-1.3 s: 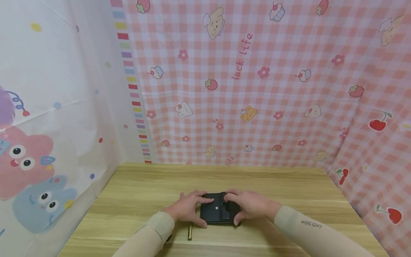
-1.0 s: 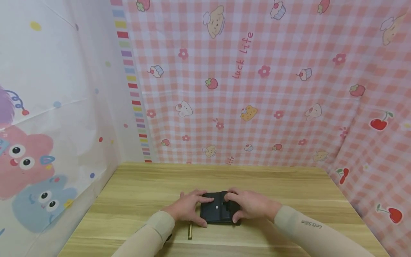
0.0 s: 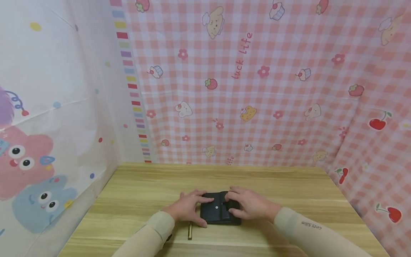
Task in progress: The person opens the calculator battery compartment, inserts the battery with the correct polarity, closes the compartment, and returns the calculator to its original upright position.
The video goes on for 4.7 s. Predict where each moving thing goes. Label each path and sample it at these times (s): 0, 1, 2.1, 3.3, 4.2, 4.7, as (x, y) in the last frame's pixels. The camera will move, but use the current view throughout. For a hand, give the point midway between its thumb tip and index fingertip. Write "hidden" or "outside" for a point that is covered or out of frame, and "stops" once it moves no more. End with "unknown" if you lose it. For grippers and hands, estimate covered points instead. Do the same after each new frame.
small black battery cover: (226, 205) (226, 203) (244, 189) (269, 176) hidden hidden
right hand: (226, 202) (222, 199) (238, 187) (263, 177) stops

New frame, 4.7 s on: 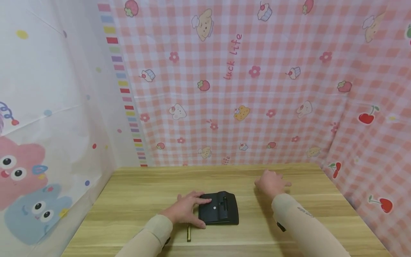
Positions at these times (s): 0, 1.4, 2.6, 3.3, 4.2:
right hand: (258, 177) (257, 182) (255, 175) (256, 174) (253, 186)

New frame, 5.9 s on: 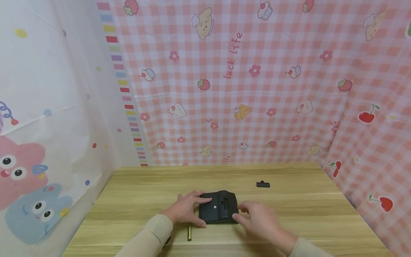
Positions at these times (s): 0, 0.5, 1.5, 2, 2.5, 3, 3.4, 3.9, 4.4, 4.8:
gold cylindrical battery: (189, 233) (189, 233) (189, 230) (194, 237) (197, 237) hidden hidden hidden hidden (238, 194)
right hand: (233, 209) (220, 223) (187, 237) (197, 240) (199, 236) (198, 235) (198, 237) (199, 235) (220, 210) (235, 188)

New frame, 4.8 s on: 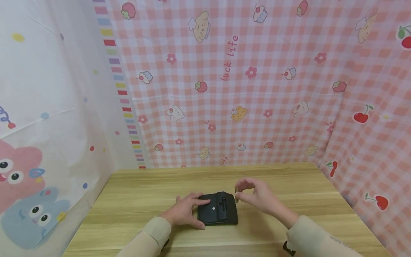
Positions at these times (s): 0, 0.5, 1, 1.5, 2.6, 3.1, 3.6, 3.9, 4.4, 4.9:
gold cylindrical battery: (236, 195) (238, 180) (236, 179) (229, 189) (225, 198) (224, 200) (225, 203) stops
right hand: (233, 189) (237, 174) (234, 174) (227, 182) (222, 193) (222, 193) (221, 195) (221, 194) (227, 189) (222, 204)

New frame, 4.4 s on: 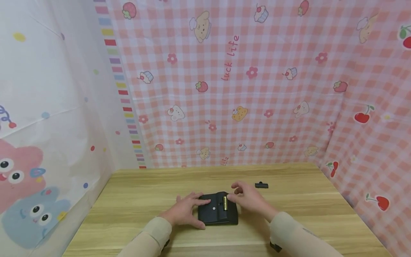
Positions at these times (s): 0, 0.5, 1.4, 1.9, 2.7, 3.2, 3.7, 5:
right hand: (227, 189) (223, 204) (222, 205) stops

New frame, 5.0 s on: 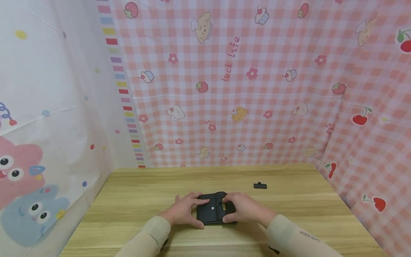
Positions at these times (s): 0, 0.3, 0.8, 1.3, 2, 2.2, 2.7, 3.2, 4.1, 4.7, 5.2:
small black battery cover: (260, 186) (260, 186) (260, 186) hidden hidden hidden hidden hidden hidden (265, 175) (267, 175)
right hand: (220, 207) (227, 196) (250, 175) (252, 179) (254, 178) (253, 180) (255, 179) (254, 178) (259, 178) (260, 177) (261, 174)

